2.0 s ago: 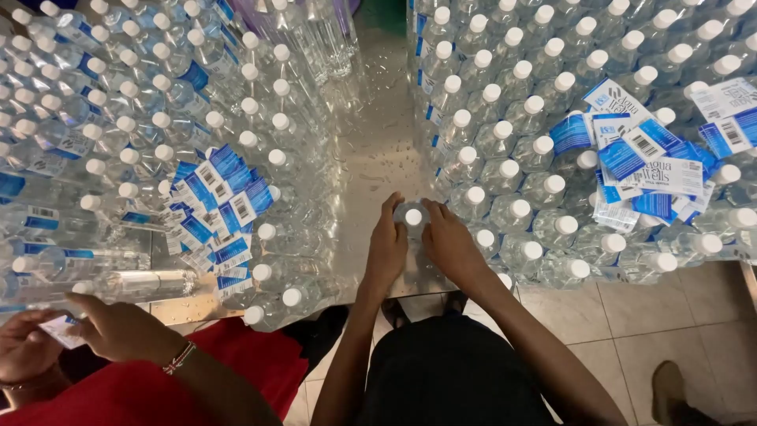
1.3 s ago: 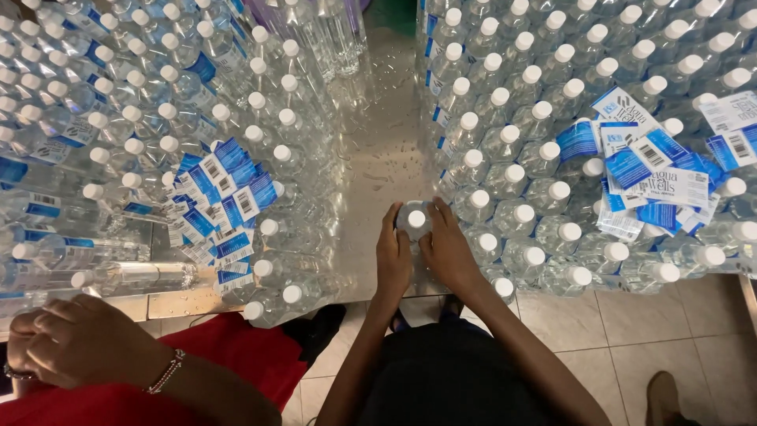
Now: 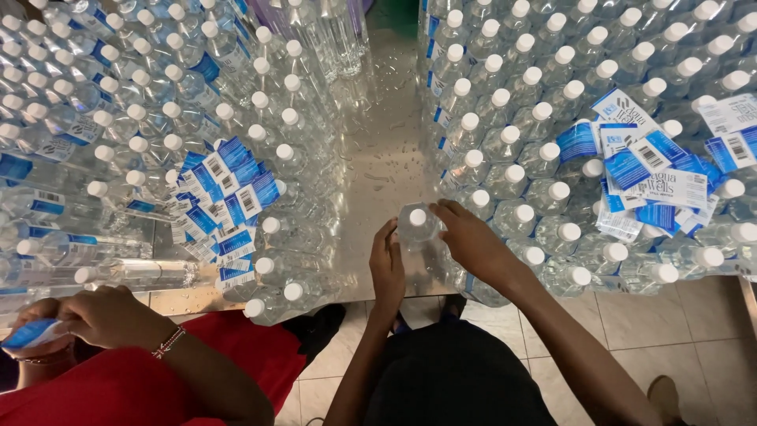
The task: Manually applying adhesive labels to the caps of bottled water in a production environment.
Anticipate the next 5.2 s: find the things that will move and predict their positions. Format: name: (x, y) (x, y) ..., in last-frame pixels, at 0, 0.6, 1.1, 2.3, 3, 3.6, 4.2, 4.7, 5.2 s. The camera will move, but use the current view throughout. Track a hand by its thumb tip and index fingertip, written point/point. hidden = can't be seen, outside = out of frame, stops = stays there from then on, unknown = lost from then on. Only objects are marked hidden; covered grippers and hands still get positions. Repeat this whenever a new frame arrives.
clear water bottle with white cap: (416, 226) (412, 228) (397, 191) (391, 4) outside stops
clear water bottle with white cap: (344, 38) (344, 38) (344, 38) (344, 38) (378, 106) (414, 227) (414, 215) stops
blue and white bottle label: (642, 159) (642, 159) (642, 159) (642, 159) (642, 159) (642, 159) (660, 156) (528, 230) (489, 245)
left hand: (394, 238)/(393, 219) (399, 239)/(398, 238) (376, 243)/(373, 239) (373, 272)/(379, 268) (383, 262)/(392, 258) (406, 246)/(411, 237) (444, 228)/(459, 224) (498, 209)/(491, 208) (480, 199)/(473, 235)
right hand: (440, 232)/(430, 206) (416, 227)/(401, 207) (400, 191)/(392, 177) outside (370, 90)/(372, 89) (406, 223)/(405, 206) (634, 170)/(634, 156) (578, 195)/(559, 202) (468, 218)/(496, 247)

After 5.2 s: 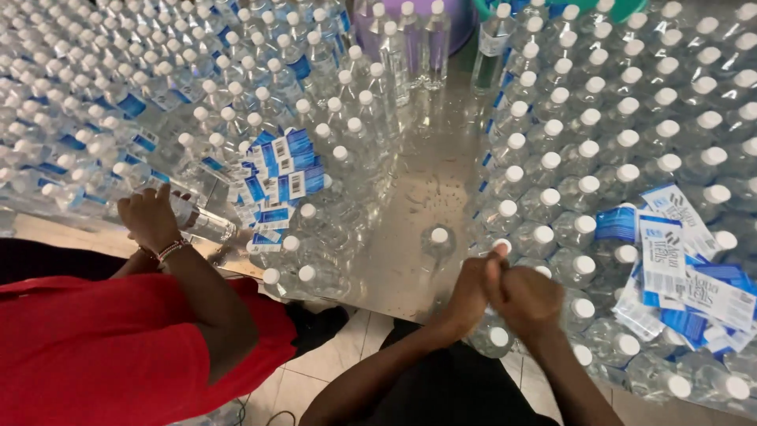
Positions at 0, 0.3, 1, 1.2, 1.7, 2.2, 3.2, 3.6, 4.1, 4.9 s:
blue and white bottle label: (499, 294) (473, 295) (459, 260) (452, 262) (441, 277) (445, 275) (440, 237) (439, 224) hidden hidden
left hand: (503, 249)/(486, 280) (470, 231)/(460, 258) (453, 268)/(442, 235) (452, 269)/(431, 238) (426, 294)/(428, 260) (413, 267)/(419, 246) (435, 242)/(429, 220) (429, 225)/(430, 224) (425, 232)/(428, 225) (422, 227)/(423, 217)
right hand: (488, 264)/(508, 301) (478, 285)/(490, 251) (471, 265)/(482, 264) (465, 264)/(474, 264) (464, 268)/(468, 260) (476, 278)/(476, 265) (448, 246)/(452, 229) (449, 242)/(464, 212) (434, 246)/(432, 219) (443, 248)/(436, 241)

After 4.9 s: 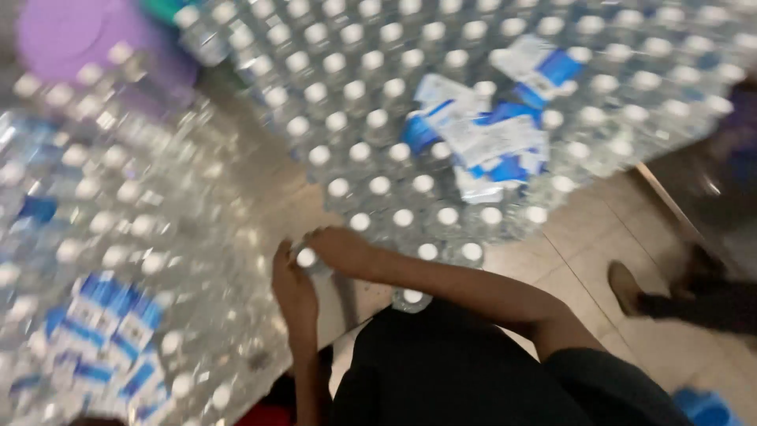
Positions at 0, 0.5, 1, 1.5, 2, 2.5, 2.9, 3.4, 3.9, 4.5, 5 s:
clear water bottle with white cap: (310, 258) (306, 263) (309, 260) (307, 261) (308, 261) (303, 266) (245, 202) (230, 79) stops
clear water bottle with white cap: (169, 91) (169, 91) (169, 91) (169, 91) (169, 91) (169, 91) (169, 91) (169, 91) (169, 91) (193, 121) (294, 244)
blue and white bottle label: hidden (301, 267) (302, 265) (304, 269) (301, 265) (295, 268) (230, 198) (221, 74) hidden hidden (224, 77)
left hand: (283, 257)/(284, 241) (288, 279)/(274, 256) (294, 286)/(277, 261) (294, 286)/(278, 261) (299, 285)/(301, 280) (295, 283)/(293, 284) (285, 306)/(280, 295) (293, 335)/(295, 323) (309, 329)/(310, 316) (325, 338)/(331, 328) (349, 320)/(358, 312)
right hand: (325, 247)/(316, 246) (327, 244)/(303, 241) (331, 248)/(314, 230) (321, 239)/(296, 224) (320, 243)/(296, 239) (305, 269)/(288, 253) (235, 187)/(224, 171) (212, 58)/(204, 31) (169, 76)/(163, 57) (172, 103)/(165, 85) (283, 244)/(276, 230)

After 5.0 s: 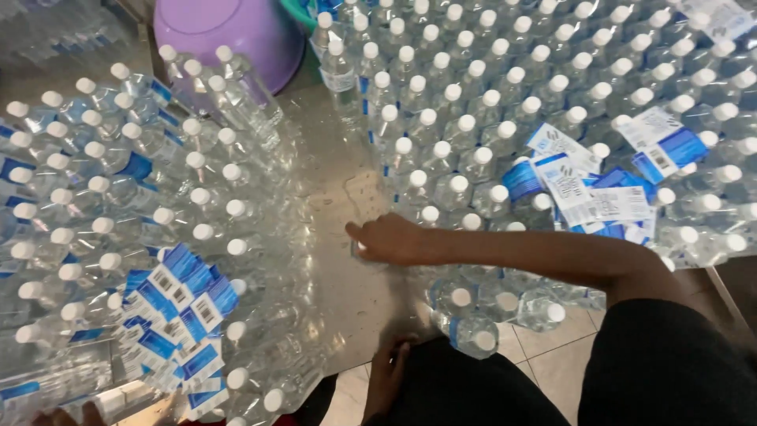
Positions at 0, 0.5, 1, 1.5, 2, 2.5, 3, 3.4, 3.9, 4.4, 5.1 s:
clear water bottle with white cap: (369, 254) (383, 277) stops
blue and white bottle label: (568, 188) (568, 188) (582, 195) (488, 288) (466, 307) (463, 332) (467, 321) (450, 328) (486, 326) (445, 370) (377, 337)
left hand: (407, 343)/(416, 338) (403, 340)/(411, 334) (449, 313)/(458, 306) (468, 290)/(465, 258) (451, 299)/(446, 298) (443, 287)/(476, 321) (452, 325)/(452, 301) (468, 321)/(452, 309) (464, 321)/(466, 323) (425, 374)/(426, 331) (359, 347)/(365, 310)
right hand: (362, 252)/(357, 236) (498, 218)/(487, 197) (583, 204)/(576, 200) (510, 287)/(509, 287) (471, 262)/(481, 274) (457, 297)/(478, 309) (461, 270)/(473, 274) (465, 309)/(464, 273) (493, 317)/(498, 312) (458, 342)/(442, 338) (392, 336)/(389, 333)

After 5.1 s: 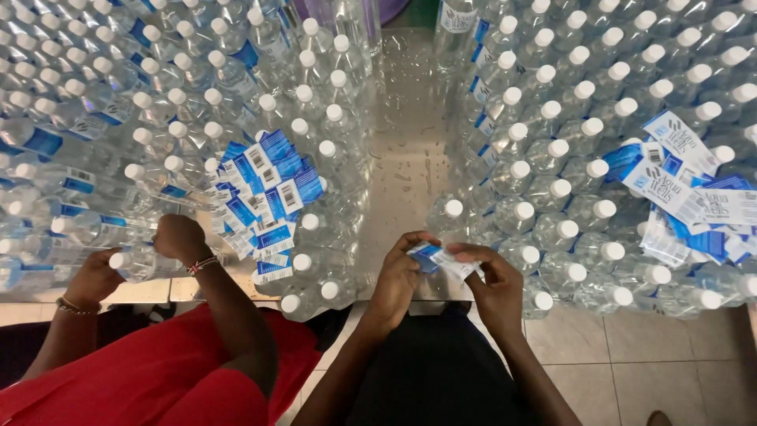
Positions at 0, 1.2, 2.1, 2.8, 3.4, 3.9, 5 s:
clear water bottle with white cap: (448, 219) (450, 221) (435, 251) (440, 256) (440, 250) (438, 248) (428, 202)
blue and white bottle label: (442, 259) (463, 195) (438, 248) (439, 256) (441, 252) (439, 251) (422, 199)
left hand: (419, 265)/(431, 236) (461, 184)/(459, 176) (429, 232)/(435, 219) (424, 236)/(428, 222) (419, 245)/(425, 222) (411, 244)/(423, 222) (402, 237)/(401, 235)
right hand: (456, 262)/(455, 258) (429, 225)/(465, 191) (439, 266)/(439, 244) (452, 252)/(448, 238) (458, 251)/(451, 230) (459, 247)/(451, 227) (429, 204)/(428, 184)

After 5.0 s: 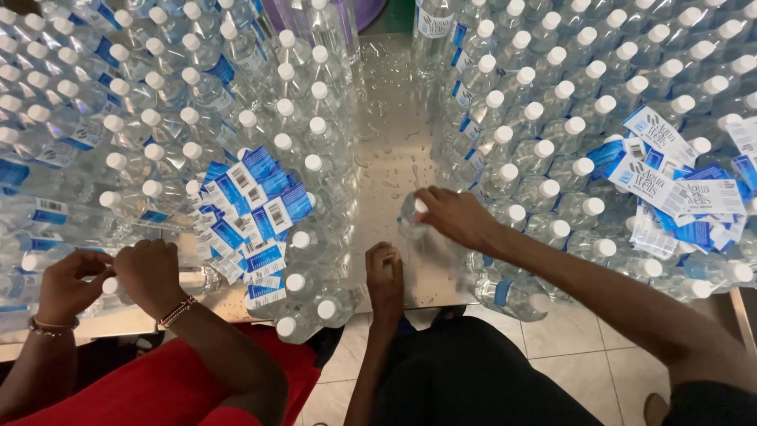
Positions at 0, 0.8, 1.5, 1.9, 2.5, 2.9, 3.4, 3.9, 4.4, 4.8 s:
clear water bottle with white cap: (418, 218) (427, 51) (447, 58) stops
clear water bottle with white cap: (331, 41) (331, 41) (346, 53) (407, 158) (445, 238) stops
blue and white bottle label: (412, 215) (424, 54) (445, 57) stops
blue and white bottle label: (647, 182) (647, 182) (647, 182) (647, 182) (647, 182) (643, 184) (495, 251) (436, 299) (456, 279) (443, 277)
left hand: (393, 253)/(393, 250) (388, 303)/(392, 295) (404, 316)/(407, 303) (425, 304)/(436, 302) (422, 283)/(430, 290) (453, 269)/(466, 275) (477, 254)/(477, 239) (425, 250)/(453, 250) (419, 250)/(449, 262) (455, 271)/(440, 261)
right hand: (419, 218)/(416, 198) (426, 41)/(442, 23) (336, 38)/(341, 20) (403, 146)/(409, 137) (559, 190)/(560, 166) (654, 188)/(657, 176) (533, 261)/(534, 228) (413, 340)/(434, 325) (461, 257)/(473, 257) (460, 270)/(482, 241)

